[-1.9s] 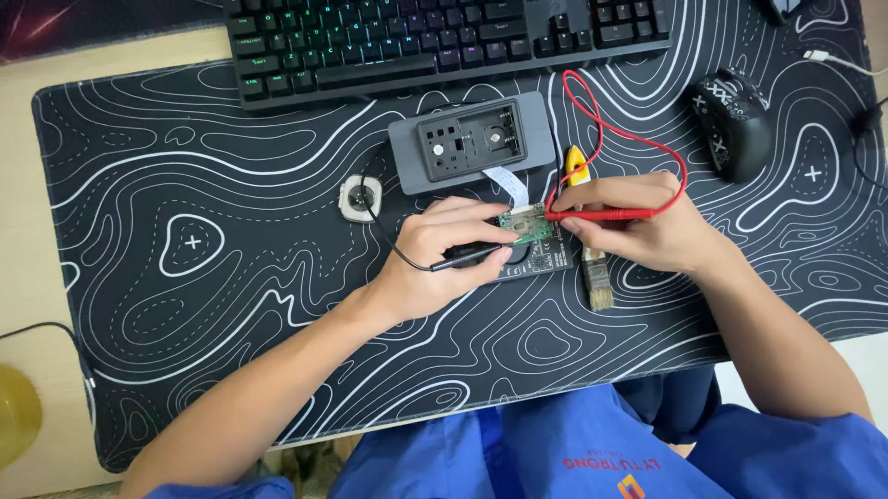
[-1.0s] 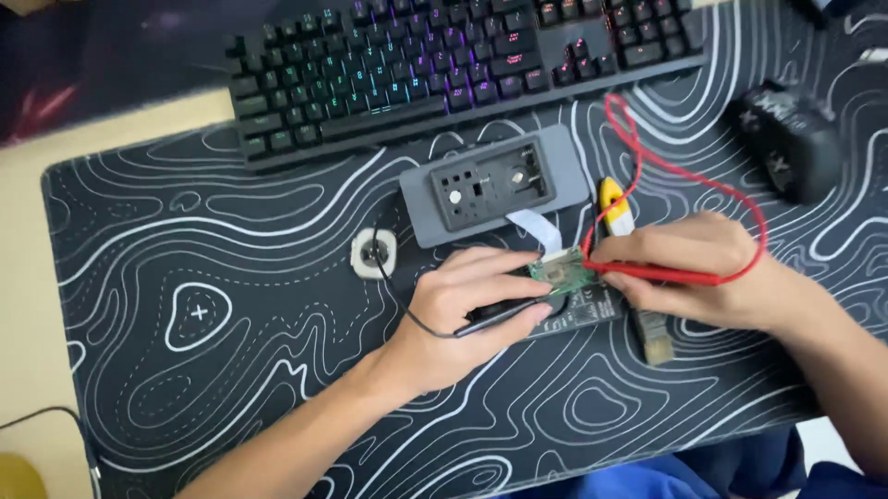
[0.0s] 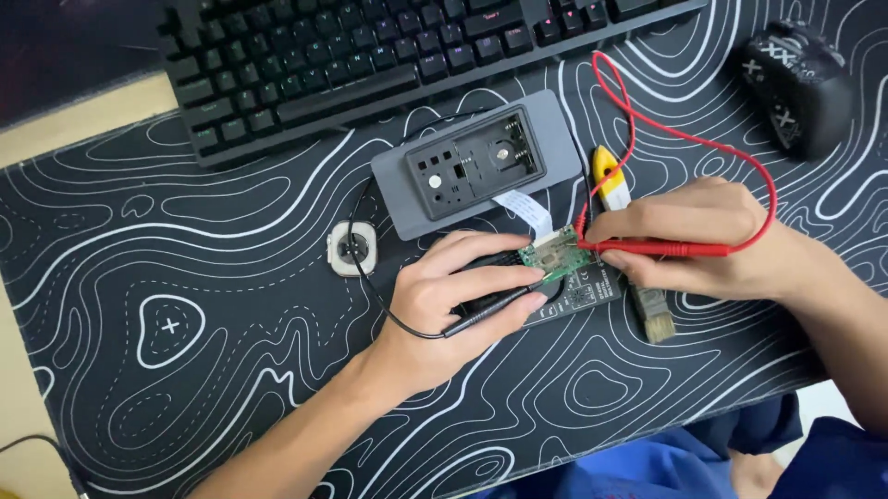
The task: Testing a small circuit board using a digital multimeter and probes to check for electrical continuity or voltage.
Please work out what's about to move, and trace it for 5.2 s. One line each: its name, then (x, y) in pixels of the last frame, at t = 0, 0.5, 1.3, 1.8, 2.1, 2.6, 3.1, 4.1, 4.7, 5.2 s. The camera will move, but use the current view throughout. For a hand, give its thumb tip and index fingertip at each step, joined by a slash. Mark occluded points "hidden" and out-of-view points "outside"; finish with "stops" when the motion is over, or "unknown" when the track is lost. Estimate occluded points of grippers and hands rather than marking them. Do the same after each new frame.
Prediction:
red multimeter probe: (652, 248) (648, 240) (650, 236) (651, 238) (651, 237) (649, 237) (633, 250) (632, 257) (642, 251) (626, 236)
left hand: (537, 301)/(540, 279) (540, 294)/(545, 274) (543, 293)/(542, 274) (539, 285)/(543, 265) stops
right hand: (605, 263)/(589, 239) (609, 261)/(589, 232) (605, 255)/(591, 232) (610, 261)/(592, 235) (603, 247)/(581, 230) (602, 244)/(581, 232) (583, 256)/(566, 246) (586, 260)/(568, 249) (593, 256)/(581, 244) (573, 267)/(566, 239)

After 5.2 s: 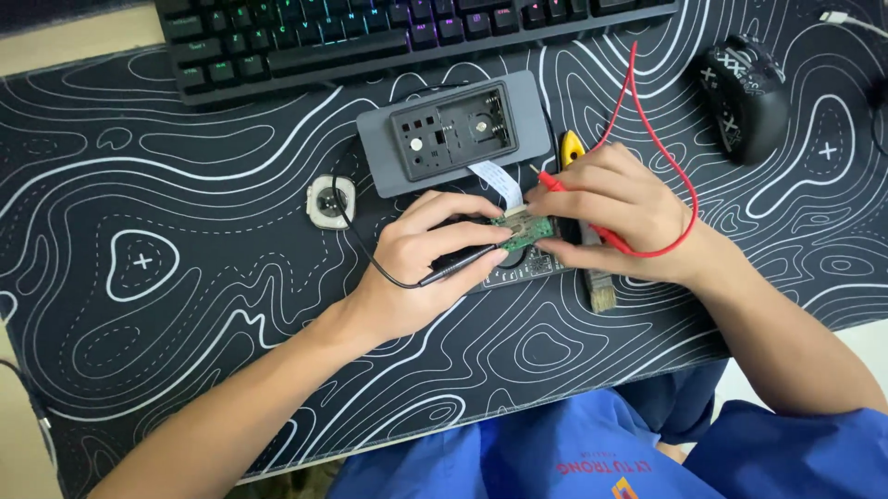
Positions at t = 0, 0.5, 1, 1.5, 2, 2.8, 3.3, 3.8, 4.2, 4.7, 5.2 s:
red multimeter probe: (583, 213) (578, 215) (577, 216) (580, 213) (589, 212) (584, 216) (585, 215) (583, 214) (610, 214) (605, 226) (609, 215)
black multimeter probe: (458, 265) (461, 269) (468, 274) (437, 283) (443, 284) (450, 268) (450, 251) (447, 256) stops
left hand: (498, 249)/(509, 238) (500, 249)/(507, 238) (504, 252)/(511, 242) (481, 251)/(486, 239) (483, 253)/(493, 247) (485, 254)/(491, 224) (486, 244)/(492, 223) (487, 245)/(496, 228) stops
right hand: (534, 238)/(531, 212) (534, 243)/(532, 218) (531, 241)/(530, 219) (528, 241)/(530, 224) (536, 243)/(541, 232) (538, 252)/(535, 222) (539, 248)/(537, 220) (538, 250)/(537, 219) (585, 207)/(550, 180) (561, 231)/(561, 220) (565, 231)/(583, 217)

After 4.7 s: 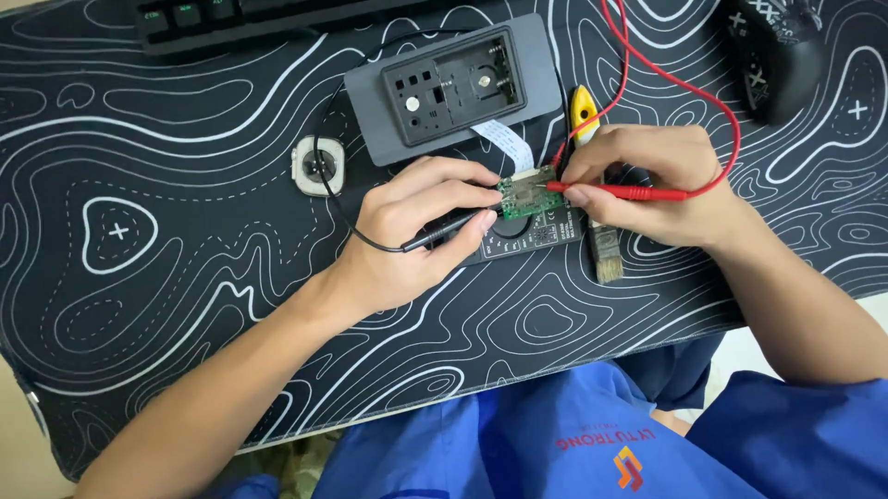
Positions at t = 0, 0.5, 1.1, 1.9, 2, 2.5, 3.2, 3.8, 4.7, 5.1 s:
red multimeter probe: (617, 191) (623, 179) (615, 169) (615, 177) (623, 173) (622, 172) (617, 179) (634, 169) (625, 175) (630, 164)
right hand: (570, 197)/(569, 185) (574, 196)/(594, 182) (579, 192)/(571, 175) (590, 201)/(569, 176) (594, 198)/(572, 174) (583, 186)/(570, 176) (578, 195)/(567, 182) (596, 188)/(590, 172) (589, 195)/(581, 179) (594, 175)/(588, 168)

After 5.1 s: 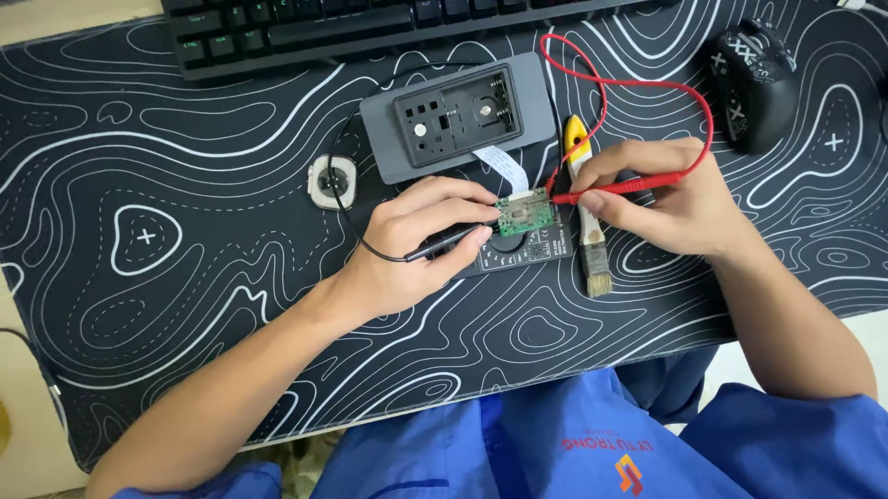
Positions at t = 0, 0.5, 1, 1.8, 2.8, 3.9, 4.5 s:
red multimeter probe: (616, 189) (601, 194) (617, 188) (597, 202) (589, 208) (594, 200) (596, 199)
right hand: (583, 197)/(578, 190) (570, 208)/(561, 195) (584, 195)/(581, 194) (564, 205)/(560, 205) (558, 209)/(552, 208) (566, 207)/(557, 200) (565, 202)/(557, 198)

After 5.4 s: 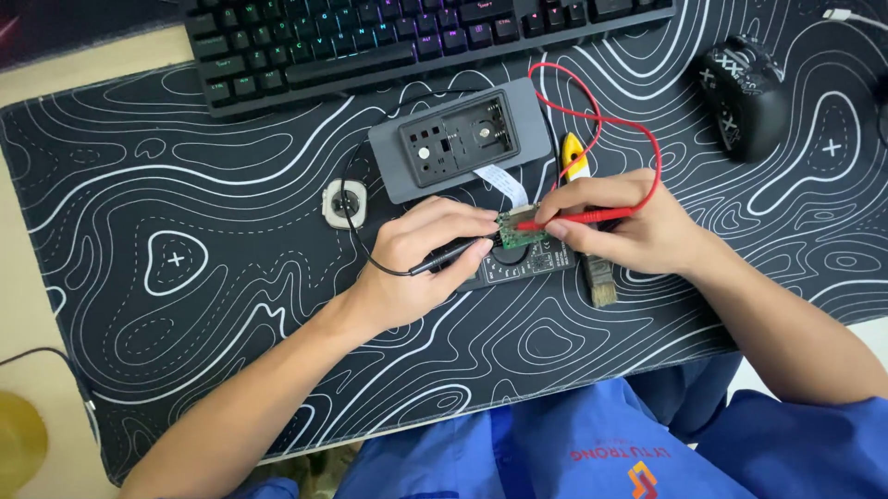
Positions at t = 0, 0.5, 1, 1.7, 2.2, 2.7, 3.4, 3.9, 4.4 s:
red multimeter probe: (574, 219) (588, 209) (589, 204) (584, 205) (607, 197) (598, 202) (609, 202) (600, 212) (611, 208)
right hand: (548, 226)/(534, 218) (556, 216)/(545, 206) (558, 214)/(552, 200) (555, 217)/(548, 212) (576, 205)/(571, 200) (564, 208)/(553, 198) (575, 210)/(570, 202) (557, 213)/(551, 210) (567, 205)/(562, 206)

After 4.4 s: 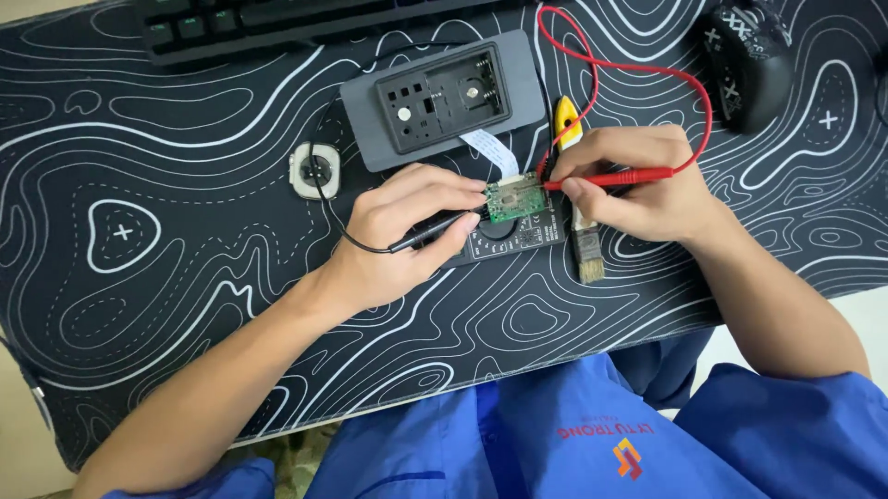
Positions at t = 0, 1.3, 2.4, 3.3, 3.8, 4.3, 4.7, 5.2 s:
red multimeter probe: (606, 179) (571, 180) (579, 175) (573, 182) (580, 182) (573, 185) (579, 179) (585, 180)
right hand: (560, 176)/(554, 177) (526, 182)/(526, 177) (540, 191)/(536, 174) (538, 193)/(534, 177) (536, 191)/(535, 178) (534, 192)/(536, 186) (559, 180)/(552, 184) (561, 182)/(570, 198)

